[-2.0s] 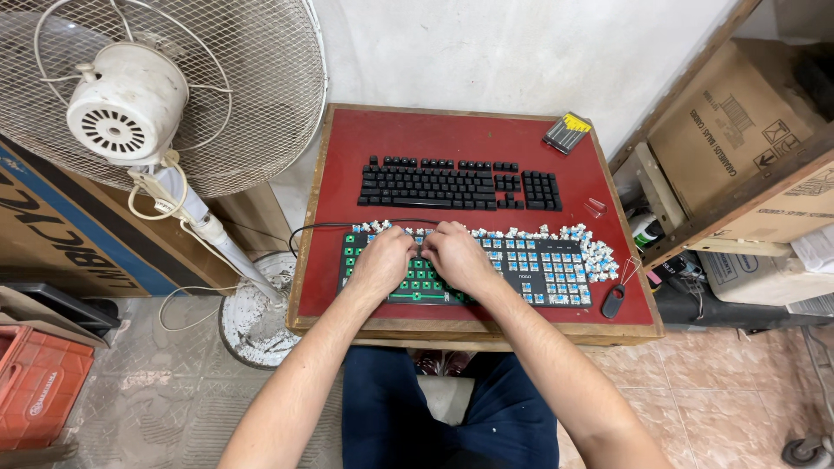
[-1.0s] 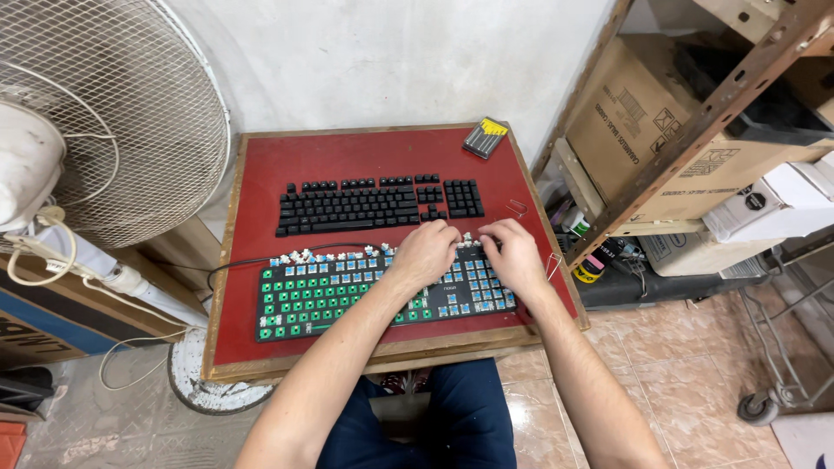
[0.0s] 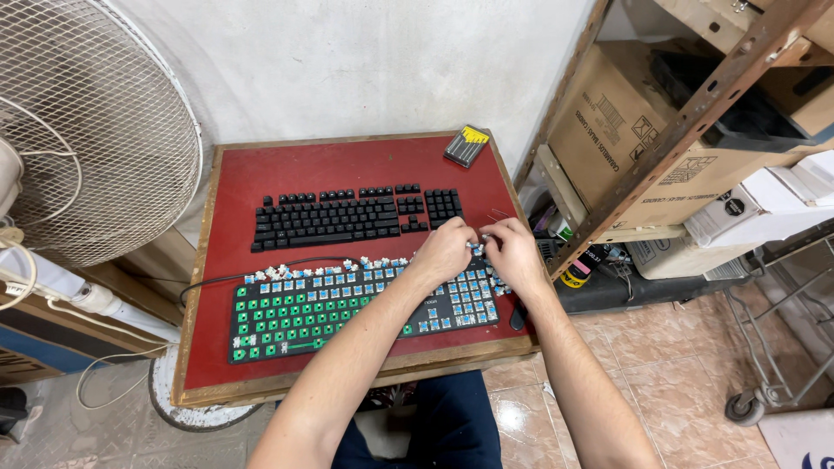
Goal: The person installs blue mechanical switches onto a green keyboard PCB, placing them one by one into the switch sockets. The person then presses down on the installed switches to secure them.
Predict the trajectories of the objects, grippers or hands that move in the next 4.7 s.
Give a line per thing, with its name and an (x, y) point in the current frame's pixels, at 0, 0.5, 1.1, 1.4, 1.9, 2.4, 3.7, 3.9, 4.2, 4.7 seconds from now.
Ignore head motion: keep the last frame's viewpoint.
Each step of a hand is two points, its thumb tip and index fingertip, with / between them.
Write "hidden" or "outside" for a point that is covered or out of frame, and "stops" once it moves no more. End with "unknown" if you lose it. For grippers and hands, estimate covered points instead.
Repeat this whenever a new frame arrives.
blue mechanical switch: (469, 245) (405, 254) (309, 286) (292, 293) (298, 296) hidden hidden hidden hidden hidden
blue mechanical switch: (481, 241) (430, 251) (325, 284) (303, 294) (304, 298) hidden hidden hidden hidden hidden
blue mechanical switch: hidden hidden hidden hidden hidden hidden hidden hidden (484, 248) (440, 254)
blue mechanical switch: hidden hidden hidden hidden hidden hidden hidden hidden (495, 247) (453, 257)
left hand: (472, 248)/(476, 243) (406, 261)/(410, 248) (303, 286)/(310, 280) (286, 297)/(290, 292) (296, 299)/(295, 298) (295, 292)/(296, 298) (477, 245)/(479, 241) (478, 245)/(483, 241) (479, 249)/(479, 245) (433, 264)/(442, 250)
right hand: (489, 238)/(482, 230) (429, 259)/(422, 241) (334, 286)/(325, 276) (308, 296)/(305, 290) (310, 298)/(309, 295) (311, 299)/(315, 299) (502, 246)/(503, 239) (495, 249)/(496, 240) (494, 250)/(497, 243) (459, 262)/(451, 246)

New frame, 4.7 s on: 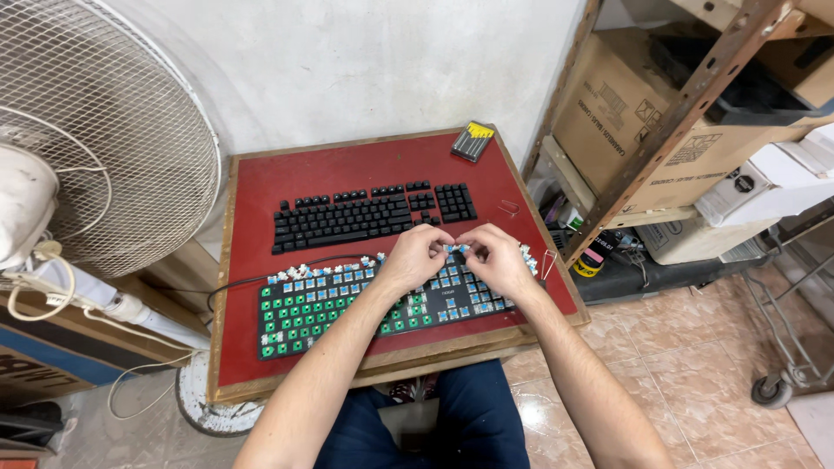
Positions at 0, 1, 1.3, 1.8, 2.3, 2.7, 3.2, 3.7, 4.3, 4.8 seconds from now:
blue mechanical switch: (450, 248) (292, 301) (294, 302) (295, 300) (293, 300) hidden hidden hidden hidden hidden
blue mechanical switch: (463, 249) (298, 301) (297, 303) (298, 302) (299, 303) hidden hidden hidden hidden hidden
left hand: (444, 257)/(451, 243) (286, 304)/(289, 298) (291, 304)/(293, 299) (294, 303)/(291, 304) (294, 305)/(291, 306) (293, 306)/(293, 308) (292, 310)/(290, 317) (365, 273)/(358, 270) (470, 240)/(474, 240) (422, 260)/(429, 249)
right hand: (469, 254)/(460, 239) (303, 300)/(299, 296) (302, 304)/(299, 300) (300, 303)/(299, 300) (299, 305)/(301, 301) (302, 305)/(305, 303) (317, 313)/(303, 308) (440, 265)/(436, 258) (506, 244)/(498, 238) (498, 246)/(493, 240)

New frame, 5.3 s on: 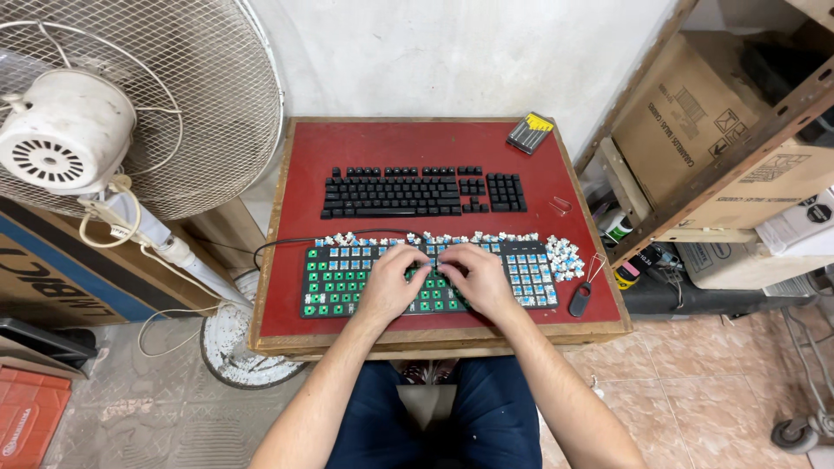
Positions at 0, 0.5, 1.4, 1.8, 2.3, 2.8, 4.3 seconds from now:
blue mechanical switch: (438, 263) (433, 280) (435, 271) (434, 273) hidden hidden hidden
left hand: (426, 269)/(430, 260) (425, 274)/(426, 265) (424, 277)/(426, 271) (423, 275)/(426, 272) (428, 245)/(427, 239) (426, 236)/(422, 233) (402, 263)/(403, 252)
right hand: (442, 266)/(437, 259) (432, 287)/(430, 273) (438, 271)/(438, 268) (438, 275)/(437, 271) (449, 256)/(444, 252) (447, 240)/(447, 237) (419, 272)/(410, 265)

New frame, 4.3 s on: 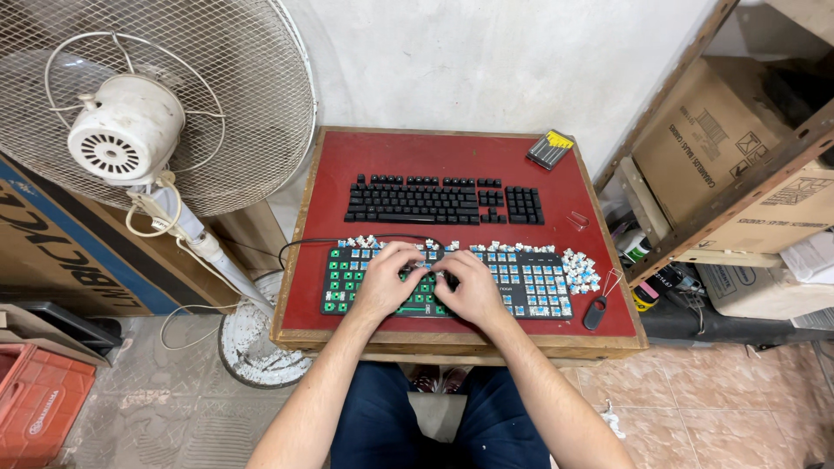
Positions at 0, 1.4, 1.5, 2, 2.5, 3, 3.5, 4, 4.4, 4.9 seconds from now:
blue mechanical switch: hidden hidden hidden hidden hidden hidden hidden hidden (430, 245) (397, 263)
blue mechanical switch: hidden hidden hidden hidden hidden hidden hidden hidden (450, 242) (429, 255)
left hand: (423, 268)/(425, 257) (420, 280)/(425, 274) (420, 280)/(425, 277) (421, 279)/(422, 276) (421, 280)/(419, 278) (425, 279)/(421, 278) (424, 260)/(425, 253) (429, 243)/(429, 241) (424, 243)/(423, 242) (396, 267)/(403, 255)
right hand: (439, 278)/(431, 270) (437, 277)/(428, 268) (436, 277)/(427, 267) (433, 273)/(425, 262) (433, 276)/(430, 268) (444, 275)/(438, 266) (455, 247)/(451, 238) (455, 247)/(451, 237) (454, 248)/(449, 235) (431, 259)/(422, 247)

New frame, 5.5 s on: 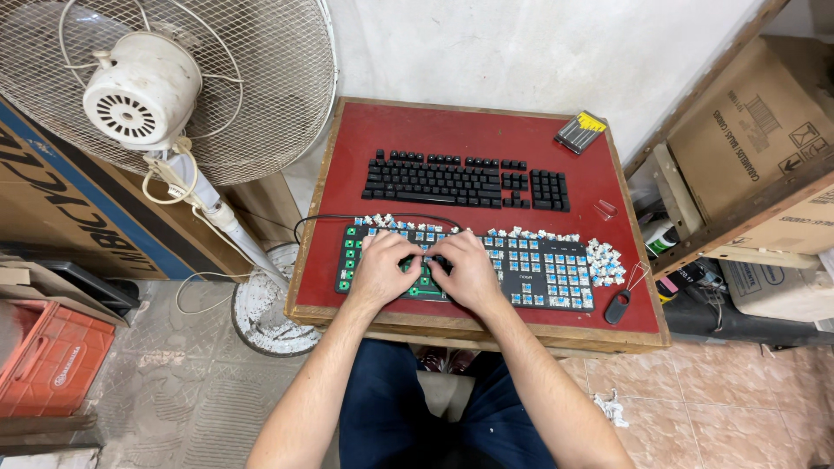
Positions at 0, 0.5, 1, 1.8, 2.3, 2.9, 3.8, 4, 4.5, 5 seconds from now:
blue mechanical switch: hidden hidden hidden hidden hidden (390, 220) (427, 236) (435, 249) stops
left hand: (418, 257)/(423, 255) (418, 264)/(418, 256) (417, 261)/(418, 258) (417, 260)/(419, 259) (420, 265)/(423, 265) (388, 223)/(392, 219) (417, 240)/(428, 217) (426, 252)/(436, 229) (414, 228)/(412, 227) (412, 224)/(412, 222)
right hand: (433, 263)/(427, 254) (433, 260)/(431, 253) (431, 256)/(433, 254) (433, 262)/(433, 260) (442, 266)/(433, 261) (442, 266)/(432, 258) (436, 256)/(433, 237) (434, 256)/(434, 242) stops

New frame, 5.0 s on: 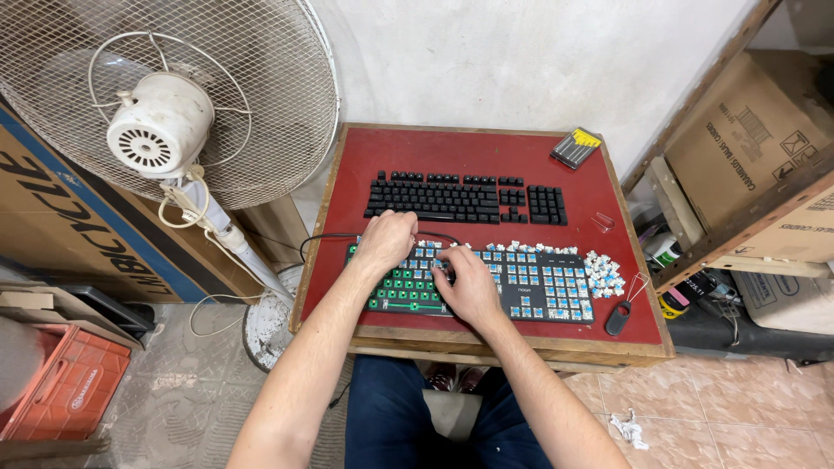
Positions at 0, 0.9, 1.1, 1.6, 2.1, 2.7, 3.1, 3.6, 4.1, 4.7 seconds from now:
blue mechanical switch: (438, 264) (416, 269) (405, 270) (404, 272) (403, 272) (404, 272) (404, 272) hidden hidden hidden
blue mechanical switch: (414, 238) (392, 255) (392, 259) (392, 269) (396, 272) (397, 272) (399, 273) hidden hidden hidden
left hand: (412, 239)/(412, 237) (390, 262)/(400, 249) (389, 266)/(394, 257) (387, 271)/(394, 268) (394, 276)/(396, 270) (393, 273)/(398, 270) (396, 274)/(398, 271) (400, 272)/(394, 274) (400, 272)/(392, 273) (395, 235)/(404, 243)
right hand: (434, 269)/(437, 259) (417, 274)/(414, 265) (408, 276)/(404, 265) stops

